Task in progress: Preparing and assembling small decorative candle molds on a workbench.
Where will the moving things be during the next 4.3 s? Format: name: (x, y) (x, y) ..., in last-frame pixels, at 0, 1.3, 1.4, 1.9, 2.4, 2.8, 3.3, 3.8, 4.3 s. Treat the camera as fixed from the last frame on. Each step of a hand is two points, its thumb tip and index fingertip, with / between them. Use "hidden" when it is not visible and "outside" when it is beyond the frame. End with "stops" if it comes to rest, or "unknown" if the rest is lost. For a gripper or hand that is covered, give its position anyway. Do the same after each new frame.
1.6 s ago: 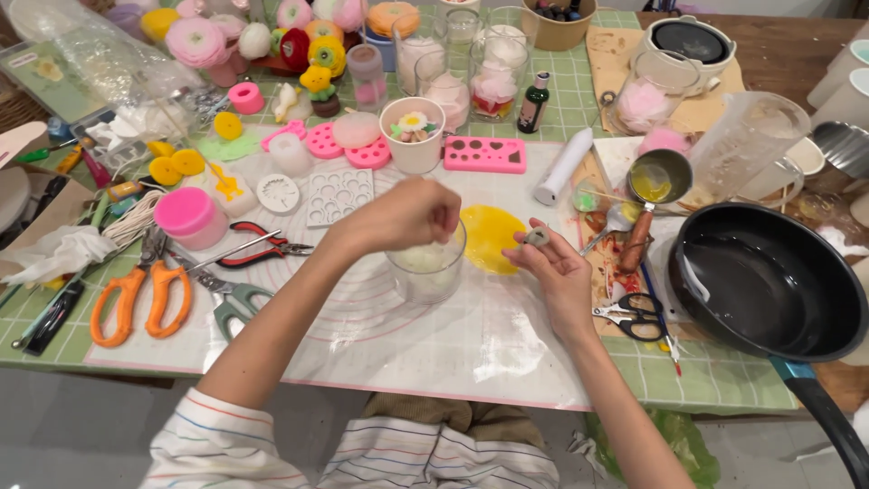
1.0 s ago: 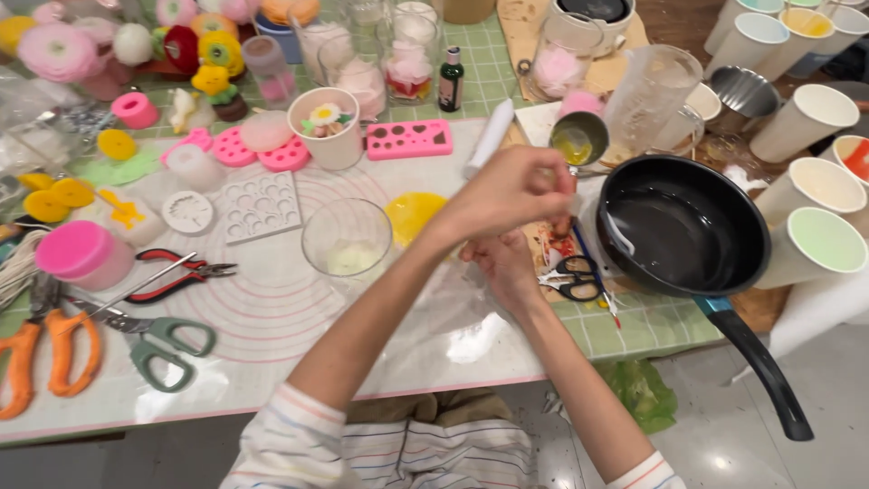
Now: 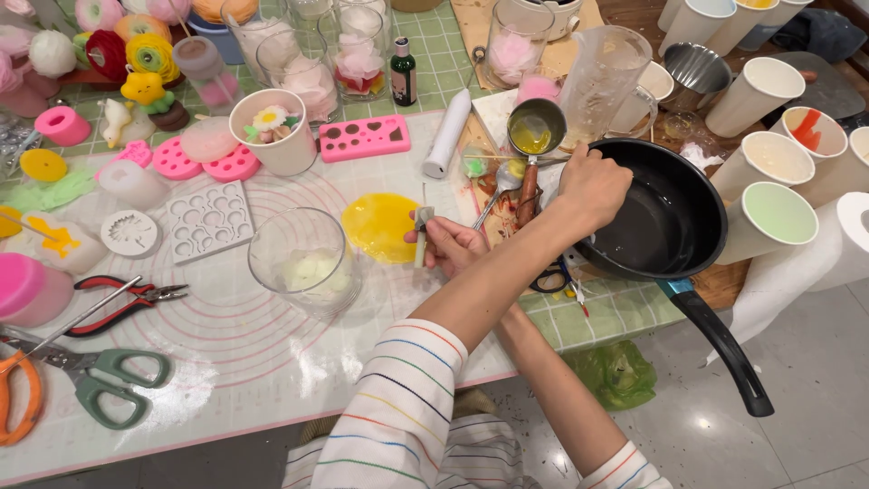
small pale green wax flower bud with wick: (424, 217) (442, 212) stops
left hand: (605, 191)/(609, 193) (411, 192)/(408, 189) (415, 197)/(411, 191) (419, 210)/(419, 203) (421, 214)/(426, 205) (417, 214)/(423, 193) (418, 224)/(430, 197) (434, 233)/(434, 207) (431, 239)/(430, 195)
right hand: (433, 222)/(413, 222) (435, 224)/(444, 200) (435, 226)/(444, 197) (431, 230)/(438, 196) (429, 234)/(435, 203) (434, 231)/(444, 203) stops

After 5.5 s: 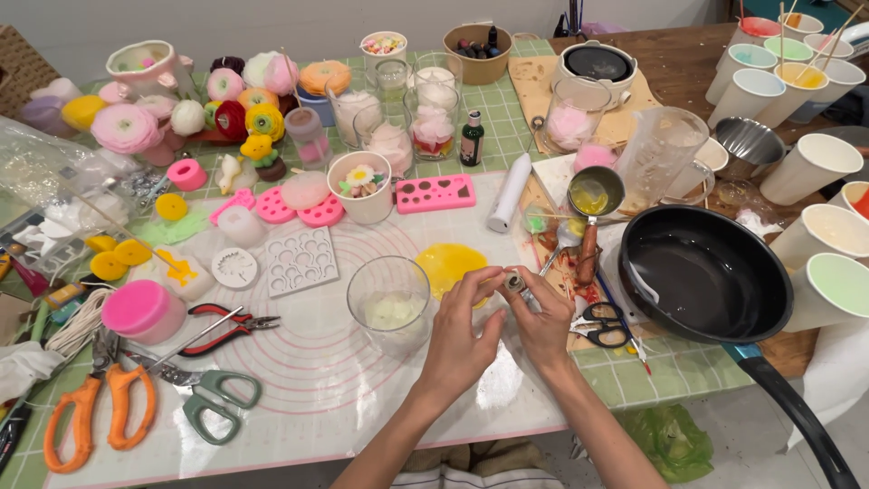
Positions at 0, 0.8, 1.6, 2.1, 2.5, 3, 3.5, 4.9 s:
small pale green wax flower bud with wick: (515, 283) (520, 268) (507, 284) (507, 286) (506, 285) (517, 267) stops
thin translucent wax petal: hidden hidden hidden hidden hidden (458, 233) (536, 236) hidden
left hand: (500, 316)/(497, 272) (396, 288)/(403, 276) (407, 311)/(410, 299) (396, 305)/(404, 300) (389, 291)/(409, 283) (454, 236)/(457, 232) (532, 234)/(530, 220) (676, 260)/(682, 259)
right hand: (507, 287)/(514, 264) (510, 276)/(508, 260) (495, 295)/(500, 278) (493, 297)/(502, 283) (492, 296)/(499, 281) (509, 279)/(507, 255) (514, 273)/(511, 253) (518, 280)/(515, 266)

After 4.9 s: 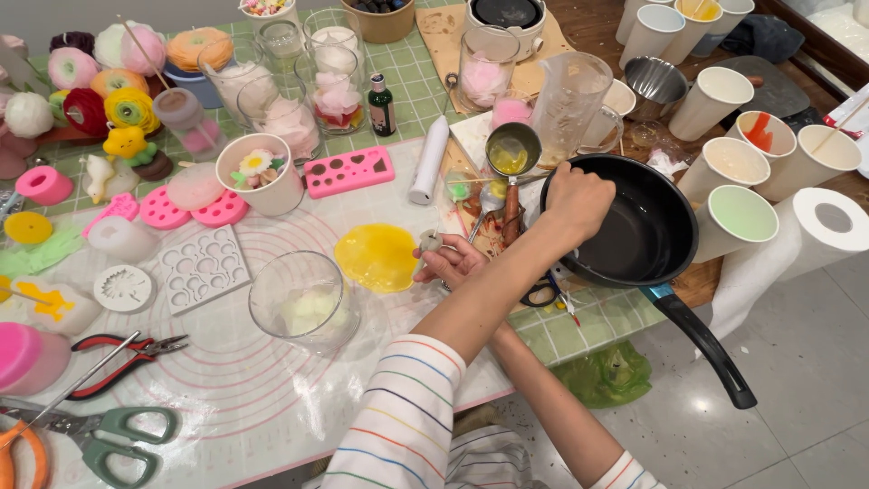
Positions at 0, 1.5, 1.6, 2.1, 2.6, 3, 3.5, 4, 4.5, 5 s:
small pale green wax flower bud with wick: (430, 242) (439, 248) (438, 249) (435, 252) (439, 251) (449, 249) (460, 242) stops
left hand: (585, 209)/(591, 207) (422, 238)/(422, 233) (421, 239)/(423, 234) (415, 252)/(426, 236) (421, 252)/(429, 239) (436, 253)/(437, 239) (434, 244)/(448, 225) (424, 253)/(444, 232) (423, 253)/(443, 230) (426, 254)/(445, 224)
right hand: (429, 254)/(427, 238) (427, 260)/(435, 225) (427, 261)/(434, 227) (426, 264)/(433, 234) (428, 265)/(433, 244) (434, 259)/(456, 220) (447, 249)/(460, 223) stops

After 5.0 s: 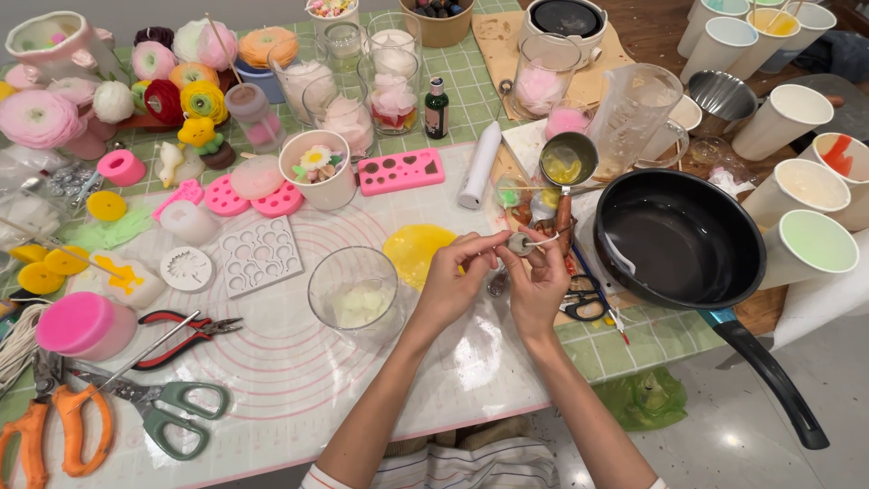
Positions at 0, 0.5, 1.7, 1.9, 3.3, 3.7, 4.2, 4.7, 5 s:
small pale green wax flower bud with wick: (519, 244) (513, 244) (508, 245) (503, 250) (491, 251) (490, 251) (489, 243) (487, 241) (493, 236)
thin translucent wax petal: hidden hidden hidden hidden (365, 284) (364, 286) (424, 241) hidden hidden
left hand: (485, 256)/(507, 228) (481, 255)/(505, 232) (476, 252)/(488, 214) (398, 240)/(404, 222) (348, 281)/(369, 269) (361, 290)/(357, 281) (424, 243)/(421, 233) (654, 203)/(664, 204) (645, 220)/(656, 214)
right hand: (505, 250)/(522, 227) (496, 252)/(515, 220) (493, 254)/(506, 230) (485, 259)/(498, 244) (480, 262)/(482, 233) (480, 263)/(481, 232) (483, 257)/(482, 234) (486, 257)/(488, 243) (495, 248)/(481, 234)

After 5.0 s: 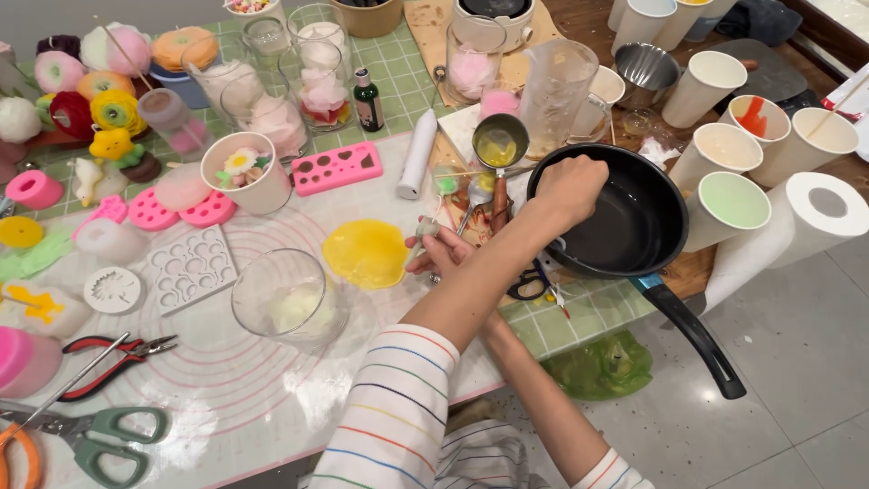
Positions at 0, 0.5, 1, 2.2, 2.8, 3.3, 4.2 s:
small pale green wax flower bud with wick: (425, 227) (425, 227) (440, 223) (431, 239) (440, 236) stops
left hand: (578, 196)/(588, 189) (575, 197)/(584, 194) (467, 125)/(466, 117) (419, 227)/(422, 222) (424, 236)/(433, 222) (428, 236)/(434, 227) (431, 234)/(433, 228)
right hand: (426, 239)/(414, 226) (426, 241)/(421, 226) (433, 237)/(441, 219) (426, 253)/(433, 224) (429, 250)/(436, 222) (427, 249)/(429, 226) (432, 247)/(445, 213)

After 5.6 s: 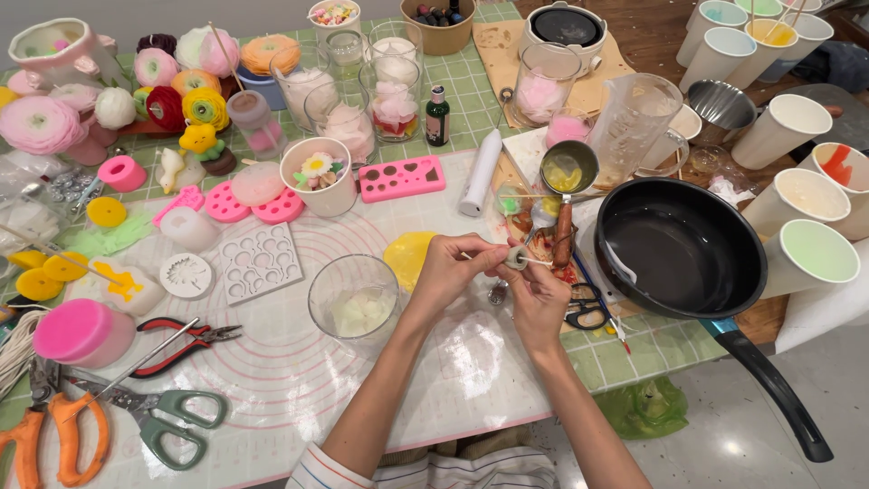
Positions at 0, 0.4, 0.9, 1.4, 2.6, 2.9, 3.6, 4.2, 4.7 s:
small pale green wax flower bud with wick: (517, 257) (521, 253) (529, 249) (508, 254) stops
left hand: (502, 254)/(505, 254) (485, 230)/(506, 248) (485, 226)/(512, 241) (482, 225)/(499, 225) (495, 275)/(521, 231) (511, 272)/(512, 244) (505, 260)/(504, 233) (506, 267)/(505, 227) (366, 306)/(376, 296)

